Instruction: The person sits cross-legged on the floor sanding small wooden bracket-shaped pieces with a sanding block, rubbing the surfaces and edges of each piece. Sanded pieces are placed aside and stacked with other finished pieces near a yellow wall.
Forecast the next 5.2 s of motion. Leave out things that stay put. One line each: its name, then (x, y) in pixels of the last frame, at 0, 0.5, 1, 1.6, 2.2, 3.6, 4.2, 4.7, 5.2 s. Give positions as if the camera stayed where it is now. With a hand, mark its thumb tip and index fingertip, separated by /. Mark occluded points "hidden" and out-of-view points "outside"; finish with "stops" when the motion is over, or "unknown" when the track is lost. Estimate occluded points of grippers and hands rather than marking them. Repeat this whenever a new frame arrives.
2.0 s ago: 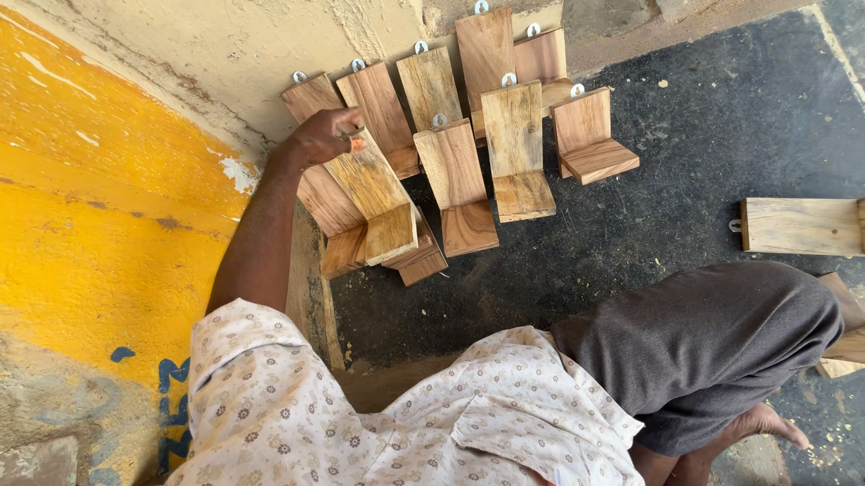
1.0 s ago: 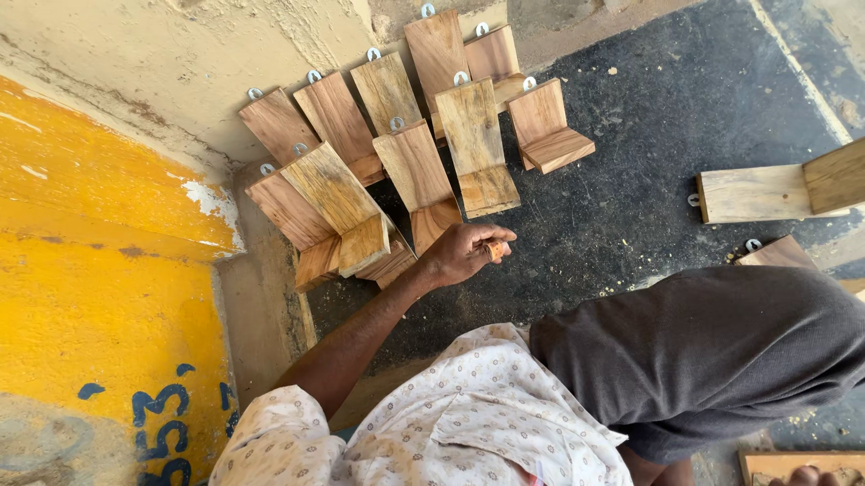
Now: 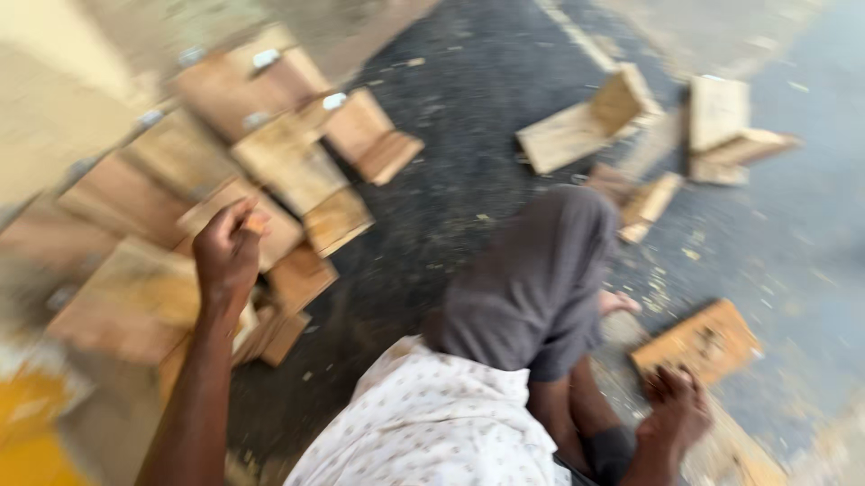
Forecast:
wooden bracket with pale back and metal hanger: (635, 203) (635, 203) (677, 256) (720, 329) (669, 332) (656, 303) (656, 298) (630, 287) (649, 300)
flat dark metal scraper: hidden (658, 414) (683, 414) hidden hidden (724, 429) (640, 419) (660, 438) (669, 383)
left hand: (262, 218)/(257, 204) (626, 181)/(626, 159) (638, 241)/(646, 240) (653, 281)/(670, 304) (636, 295)/(647, 308) (561, 291)/(585, 297) (635, 244)/(633, 249) (613, 240)/(593, 237) (652, 256)/(614, 260)
right hand: (682, 376)/(686, 369) (664, 445)/(667, 436) (666, 417)/(677, 406) (697, 370)/(743, 369) (701, 374)/(687, 360) (640, 379)/(681, 350) (650, 411)/(685, 446) (661, 430)/(664, 424) (665, 378)/(686, 369)

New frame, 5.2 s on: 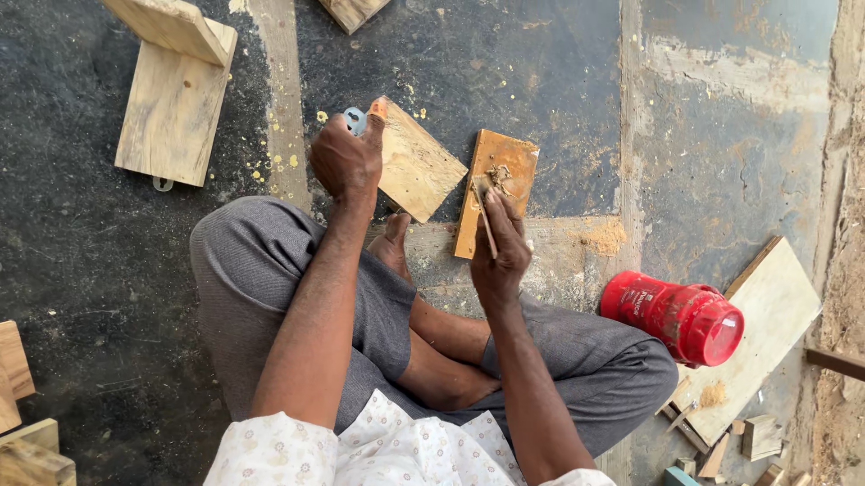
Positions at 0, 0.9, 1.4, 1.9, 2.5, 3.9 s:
wooden bracket with pale back and metal hanger: (412, 162) (432, 184) (454, 197) (464, 197) (467, 196) (437, 195)
flat dark metal scraper: (484, 221) (525, 203) (534, 157) (513, 155) (521, 151) (534, 191)
left hand: (382, 106)/(359, 138) (393, 165)/(378, 174) (421, 205)/(423, 207) (433, 203)/(439, 206) (433, 199)/(439, 206) (391, 199)/(398, 196)
right hand: (479, 218)/(487, 198) (537, 221)/(526, 184) (534, 168)/(524, 164) (519, 171)/(514, 159) (504, 166)/(496, 147) (540, 197)/(529, 177)

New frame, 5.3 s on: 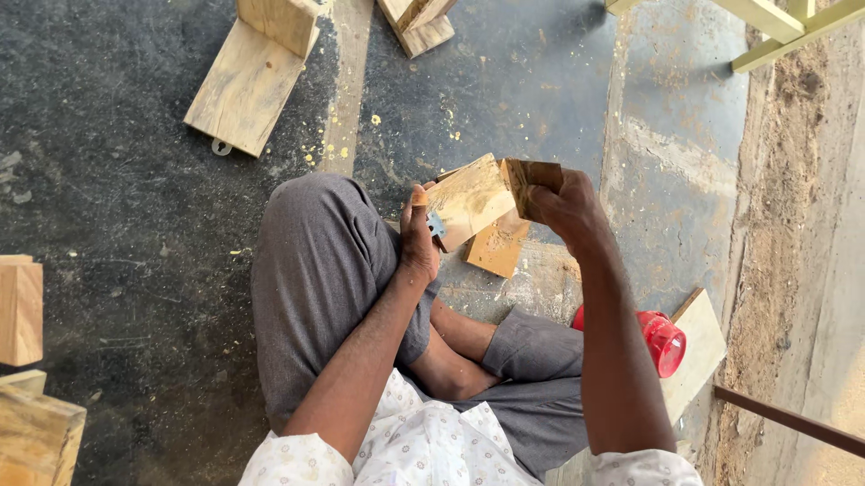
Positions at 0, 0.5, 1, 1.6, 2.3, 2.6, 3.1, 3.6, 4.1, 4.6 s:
wooden bracket with pale back and metal hanger: (466, 201) (457, 206) (457, 206) (459, 200) (441, 205) (438, 201) (441, 201) (443, 200) (448, 200) (452, 196)
flat dark metal scraper: (530, 185) (477, 229) (505, 209) (538, 186) (507, 184) (528, 224) (498, 180) (484, 206) (478, 168) (562, 222)
left hand: (414, 185)/(437, 179) (418, 190)/(430, 210) (416, 192)/(429, 207) (414, 176)/(422, 196) (399, 182)/(402, 200) (396, 175)/(399, 196) (396, 175)/(400, 193) (401, 169)/(402, 196) (408, 166)/(407, 186) (412, 164)/(410, 185)
right hand: (516, 195)/(503, 177) (491, 235)/(479, 207) (502, 198)/(473, 197) (550, 196)/(539, 186) (511, 198)/(500, 187) (531, 231)/(522, 219) (496, 198)/(496, 180) (505, 223)/(483, 214) (501, 183)/(470, 178) (555, 230)/(548, 213)

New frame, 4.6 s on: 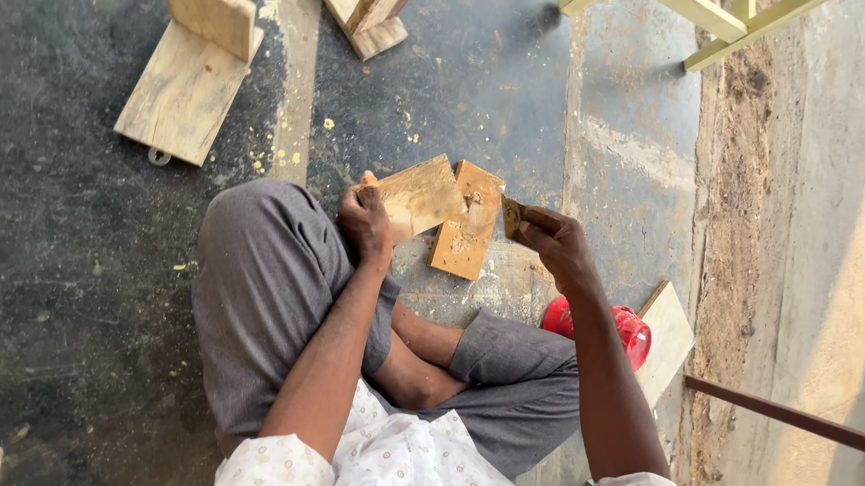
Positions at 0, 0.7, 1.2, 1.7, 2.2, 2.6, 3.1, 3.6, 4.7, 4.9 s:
wooden bracket with pale back and metal hanger: (414, 198) (383, 200) (381, 202) (386, 203) (384, 202) (388, 202) (384, 204) (374, 202) (379, 199) (381, 199)
flat dark metal scraper: (522, 220) hidden hidden (498, 260) (498, 260) (498, 260) (498, 260) (498, 260) (463, 184) (461, 192)
left hand: (370, 167)/(371, 189) (339, 154)/(342, 185) (334, 158)/(338, 192) (343, 158)/(342, 192) (343, 158)/(342, 186) (346, 157)/(346, 184) (345, 158)/(342, 188) (339, 152)/(338, 181) (344, 141)/(341, 177) (347, 141)/(343, 175)
right hand: (517, 229)/(510, 212) (462, 248)/(457, 224) (455, 241)/(444, 212) (448, 232)/(437, 198) (437, 236)/(437, 199) (440, 234)/(445, 204) (441, 232)/(437, 202) (436, 236)/(432, 214) (451, 204)/(444, 187) (442, 205)/(434, 188)

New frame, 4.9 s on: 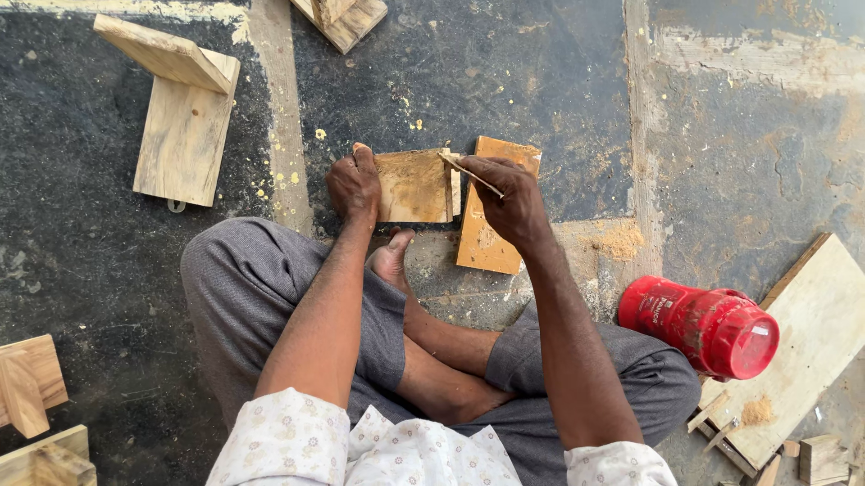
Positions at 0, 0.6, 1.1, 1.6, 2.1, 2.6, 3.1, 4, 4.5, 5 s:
wooden bracket with pale back and metal hanger: (411, 186) (409, 187) (412, 185) (411, 185) (418, 176) (433, 208) (432, 209) (438, 206) (435, 207) (458, 209)
flat dark metal scraper: (468, 173) (468, 164) (486, 238) (469, 173) (518, 249) (522, 222) (524, 219) (515, 218) (521, 231) (519, 196)
left hand: (359, 131)/(368, 168) (357, 131)/(366, 168) (358, 131)/(370, 170) (357, 131)/(369, 170) (361, 132)/(371, 170) (368, 180)/(384, 215) (369, 180)/(384, 209) (376, 176)/(386, 212) (372, 179)/(386, 209) (403, 209)/(424, 223)
right hand: (476, 181)/(462, 165) (478, 166)/(460, 156) (488, 234)/(472, 222) (474, 174)/(457, 165) (519, 258)/(516, 239) (533, 227)/(531, 203) (552, 238)/(538, 230) (518, 209)/(511, 204) (549, 232)/(538, 219) (547, 192)/(532, 174)

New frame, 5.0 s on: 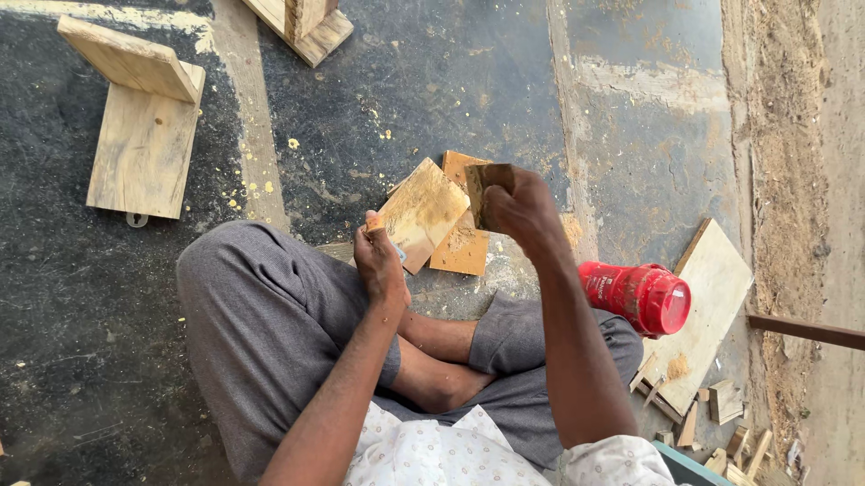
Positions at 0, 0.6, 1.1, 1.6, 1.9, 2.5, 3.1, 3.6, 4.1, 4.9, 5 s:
wooden bracket with pale back and metal hanger: (420, 213) (429, 212) (438, 213) (380, 165) (401, 191) (396, 209) (399, 211) (390, 212) (407, 208) stops
flat dark metal scraper: (487, 193) (427, 230) (494, 142) (482, 134) (477, 131) (448, 155) (485, 173) (395, 170) (432, 160) (445, 171) (435, 177)
left hand: (370, 216)/(388, 229) (376, 228)/(399, 229) (364, 197)/(383, 196) (311, 143)/(332, 155) (337, 162)/(352, 182) (346, 193)/(363, 213) (346, 199)/(363, 214) (338, 209)/(367, 207) (329, 213)/(378, 200) (318, 208)/(373, 186) (317, 209)/(372, 186)
right hand: (500, 193)/(485, 178) (452, 220)/(436, 205) (472, 159)/(463, 140) unknown

